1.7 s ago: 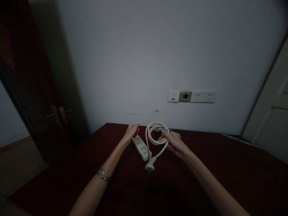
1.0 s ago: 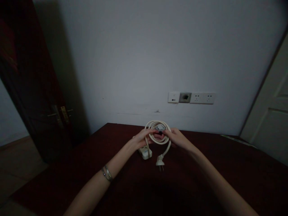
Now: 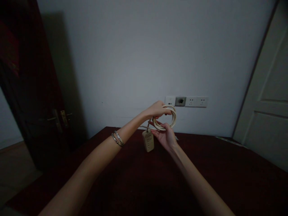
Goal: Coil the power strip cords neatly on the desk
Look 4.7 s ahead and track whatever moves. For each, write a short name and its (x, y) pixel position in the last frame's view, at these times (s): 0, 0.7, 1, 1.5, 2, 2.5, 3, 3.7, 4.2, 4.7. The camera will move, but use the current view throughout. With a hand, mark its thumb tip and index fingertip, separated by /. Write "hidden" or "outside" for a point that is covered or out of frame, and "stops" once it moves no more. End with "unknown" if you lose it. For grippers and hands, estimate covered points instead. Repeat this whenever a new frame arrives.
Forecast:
cream power strip with coiled cord: (148, 139) (158, 151) (161, 150) (164, 148) (158, 147) (155, 148) (161, 150) (162, 158) stops
left hand: (172, 114)/(166, 115) (176, 109)/(180, 98) (165, 119)/(167, 117) (154, 119)/(160, 120) (158, 117)/(160, 117) (146, 114)/(147, 118) (144, 125)/(144, 124) (148, 141)/(148, 139) stops
right hand: (160, 126)/(155, 121) (168, 120)/(167, 119) (169, 120)/(166, 117) (170, 121)/(168, 116) (159, 123)/(156, 122) (157, 154)/(152, 144) (162, 150)/(159, 150) (163, 157)/(164, 159) (153, 142)/(152, 138) (150, 149)/(153, 144)

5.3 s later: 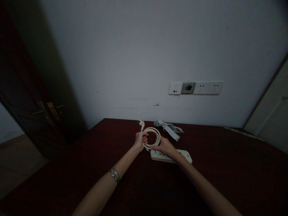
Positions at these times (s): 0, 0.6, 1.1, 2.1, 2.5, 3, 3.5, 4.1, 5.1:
left hand: (147, 135)/(143, 136) (150, 133)/(148, 133) (150, 132)/(147, 133) (145, 127)/(148, 132) (152, 132)/(150, 127) (150, 130)/(149, 129) (151, 131)/(150, 134) (150, 128)/(149, 132) (143, 125)/(147, 136)
right hand: (151, 149)/(152, 136) (153, 148)/(152, 136) (153, 147)/(154, 131) (157, 134)/(157, 134) (154, 139)/(155, 133) (153, 144)/(154, 130) (153, 146)/(153, 130) (155, 146)/(154, 133) (161, 128)/(160, 136)

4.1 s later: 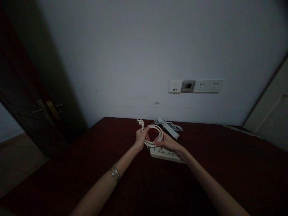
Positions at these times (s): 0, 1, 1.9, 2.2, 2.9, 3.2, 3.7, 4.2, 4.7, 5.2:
left hand: (149, 126)/(148, 131) (143, 124)/(147, 134) (149, 123)/(147, 132) (148, 122)/(151, 131) (146, 124)/(150, 129) (154, 134)/(153, 129) (152, 132)/(151, 127) (149, 129)/(149, 124) (150, 127)/(149, 124) (151, 131)/(152, 127)
right hand: (154, 144)/(153, 131) (161, 127)/(160, 135) (161, 127)/(160, 136) (163, 125)/(162, 135) (160, 129)/(161, 132) unknown

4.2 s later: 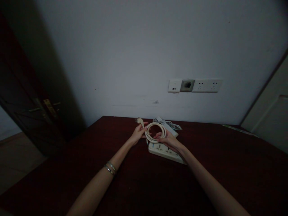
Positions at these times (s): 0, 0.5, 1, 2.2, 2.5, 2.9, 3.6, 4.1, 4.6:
left hand: (148, 127)/(148, 123) (149, 126)/(148, 123) (150, 130)/(151, 126) (150, 130)/(154, 128) (152, 131)/(155, 130) (154, 128)/(155, 130) (154, 138)/(150, 139) (155, 138)/(153, 132) (155, 139)/(150, 133)
right hand: (157, 141)/(156, 127) (156, 131)/(160, 125) (160, 130)/(163, 129) (160, 127)/(160, 129) (162, 126)/(161, 129) (163, 126)/(162, 130) (161, 127)/(160, 126) (160, 126)/(160, 128) (157, 129)/(158, 128)

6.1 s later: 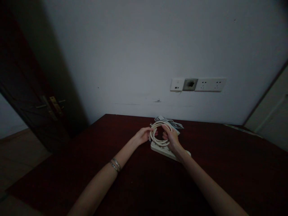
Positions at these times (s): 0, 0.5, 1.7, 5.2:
left hand: (153, 130)/(155, 130) (150, 129)/(151, 128) (155, 126)/(155, 127) (153, 122)/(153, 133)
right hand: (162, 126)/(164, 128) (168, 123)/(163, 130) (165, 124)/(167, 131) (163, 125)/(163, 133)

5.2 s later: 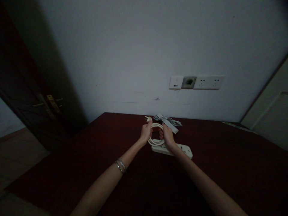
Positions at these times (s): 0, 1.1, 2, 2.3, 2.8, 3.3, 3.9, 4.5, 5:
cream power strip with coiled cord: (163, 147) (164, 147) (164, 147) (163, 147) (164, 147) (167, 149) (168, 143) (163, 134) (162, 132)
left hand: (152, 120)/(152, 130) (157, 125)/(155, 130) (155, 124)/(154, 129) (156, 123)/(153, 130) (156, 134)/(158, 131) (159, 126)/(156, 133) (160, 126)/(154, 131) (161, 128)/(158, 132) (159, 126)/(158, 127)
right hand: (162, 123)/(161, 130) (160, 123)/(160, 127) (160, 124)/(159, 127) (159, 122)/(159, 128) (160, 125)/(158, 127) (174, 147)/(173, 136) (182, 148)/(178, 132) (170, 127)/(170, 122) (163, 133)/(165, 122)

